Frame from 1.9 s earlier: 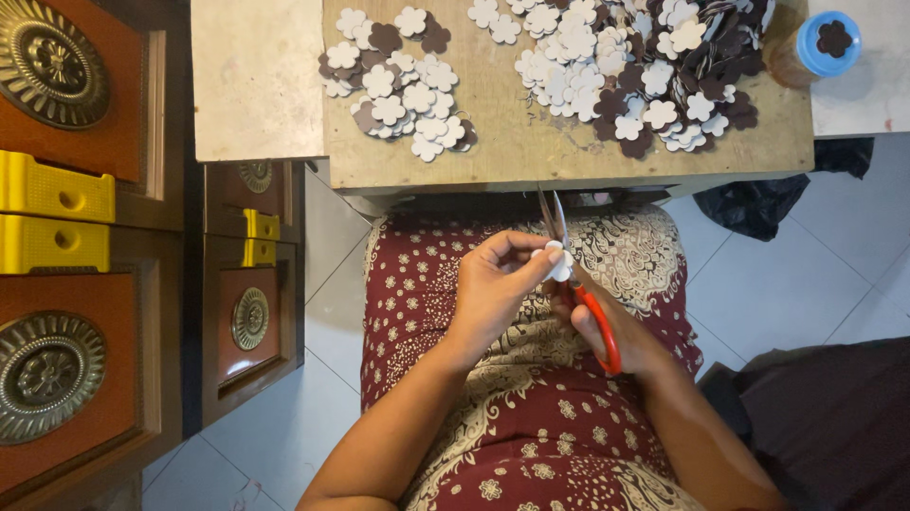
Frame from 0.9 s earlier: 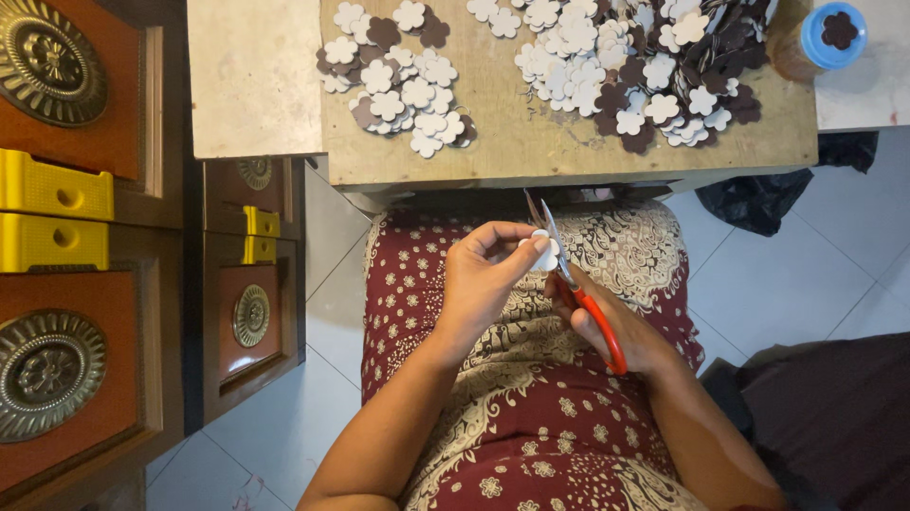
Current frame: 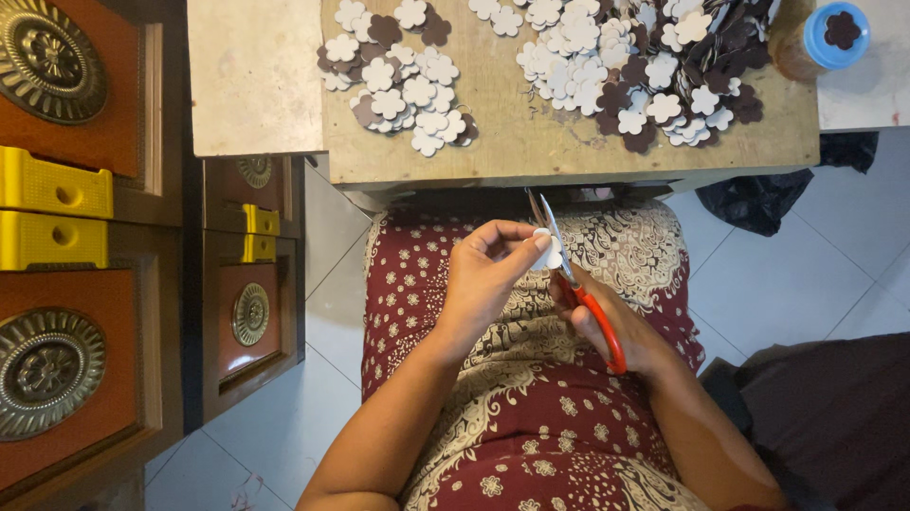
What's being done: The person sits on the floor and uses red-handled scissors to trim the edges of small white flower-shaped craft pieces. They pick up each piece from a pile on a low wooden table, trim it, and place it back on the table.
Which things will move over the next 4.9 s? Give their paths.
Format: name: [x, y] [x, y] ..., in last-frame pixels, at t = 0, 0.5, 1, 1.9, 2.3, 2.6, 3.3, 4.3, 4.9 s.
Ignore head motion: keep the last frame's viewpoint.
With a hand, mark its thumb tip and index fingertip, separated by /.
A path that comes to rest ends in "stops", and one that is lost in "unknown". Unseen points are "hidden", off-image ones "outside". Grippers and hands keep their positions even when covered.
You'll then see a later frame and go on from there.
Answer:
red-handled scissors: [574, 287] [571, 289] [577, 269] [563, 272] [560, 276] [566, 260] [562, 260] [559, 253] [565, 261]
white flower cutout with brown back: [547, 248] [534, 252] [516, 217] [504, 203] [502, 208] [507, 166] [539, 49] hidden hidden
left hand: [539, 239]/[537, 234] [528, 241]/[526, 232] [503, 220]/[502, 205] [496, 212]/[482, 182] [494, 214]/[486, 197] [499, 174]/[497, 164] [541, 52]/[542, 23] [443, 96]/[439, 49] [510, 154]/[494, 125]
right hand: [581, 315]/[545, 269] [579, 320]/[558, 305] [582, 288]/[557, 295] [571, 287]/[550, 301] [562, 289]/[549, 302] [578, 268]/[551, 289] [571, 266]/[549, 288] [569, 257]/[548, 283] [557, 277]/[537, 278]

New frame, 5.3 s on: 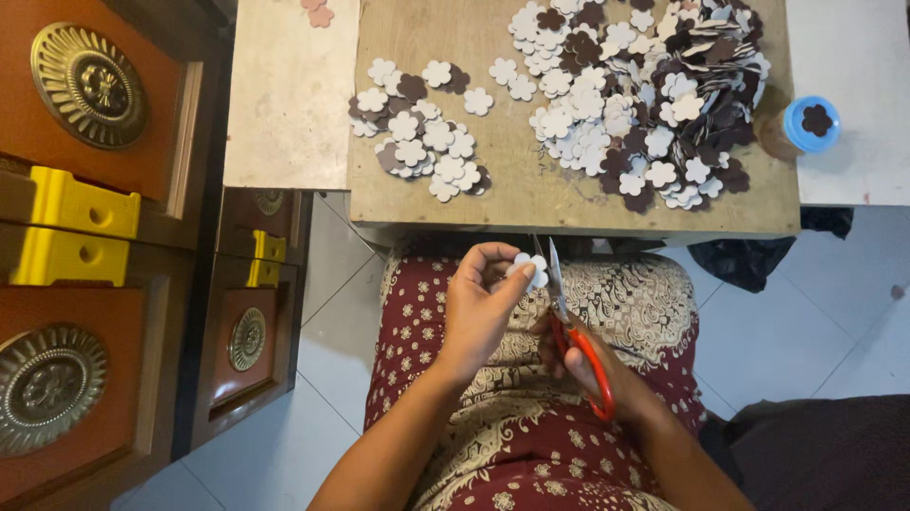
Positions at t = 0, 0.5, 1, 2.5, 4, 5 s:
left hand: [528, 271]/[518, 255] [527, 285]/[522, 265] [531, 285]/[524, 259] [536, 291]/[526, 270] [541, 292]/[534, 270] [544, 293]/[536, 268]
right hand: [577, 354]/[538, 335] [576, 371]/[540, 335] [577, 371]/[537, 340] [583, 375]/[555, 361] [584, 367]/[548, 345] [593, 370]/[551, 351]

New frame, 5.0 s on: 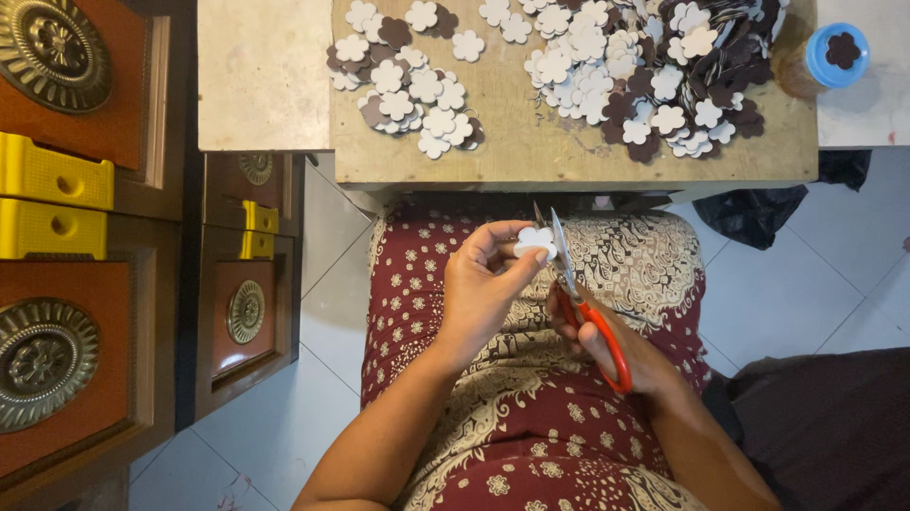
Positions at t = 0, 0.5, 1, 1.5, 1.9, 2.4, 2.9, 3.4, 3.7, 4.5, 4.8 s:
white flower cutout: [536, 244] [532, 242] [527, 238] [523, 239] [538, 247] [560, 260] [557, 264] [565, 262] [553, 261] stops
left hand: [541, 254]/[532, 228] [535, 251]/[523, 222] [524, 247]/[511, 217] [515, 239]/[501, 211] [539, 255]/[529, 225] [548, 256]/[545, 249] [545, 260]/[543, 253] [550, 260]/[550, 249] [541, 254]/[541, 244] stops
right hand: [592, 331]/[549, 314] [592, 334]/[559, 319] [583, 337]/[563, 331] [581, 340]/[566, 338] [590, 328]/[550, 323] [594, 335]/[544, 309] [605, 338]/[548, 320] [596, 332]/[555, 302] [594, 337]/[549, 306] [590, 337]/[553, 297] [593, 339]/[554, 301]

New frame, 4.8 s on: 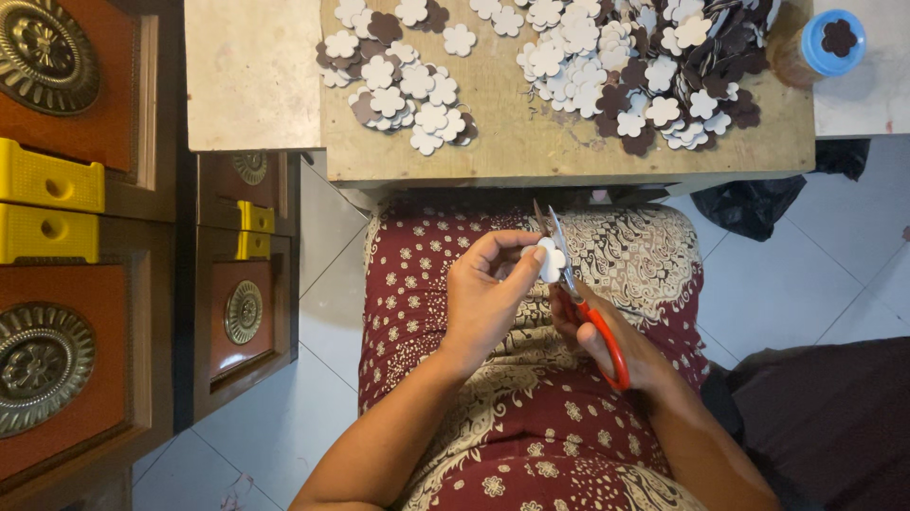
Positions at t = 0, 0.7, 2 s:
white flower cutout: [549, 260] [531, 255] [525, 247]
left hand: [538, 252]/[538, 240] [525, 247]/[522, 228] [535, 250]/[521, 220]
right hand: [590, 334]/[551, 296] [586, 336]/[557, 318] [580, 328]/[551, 308]

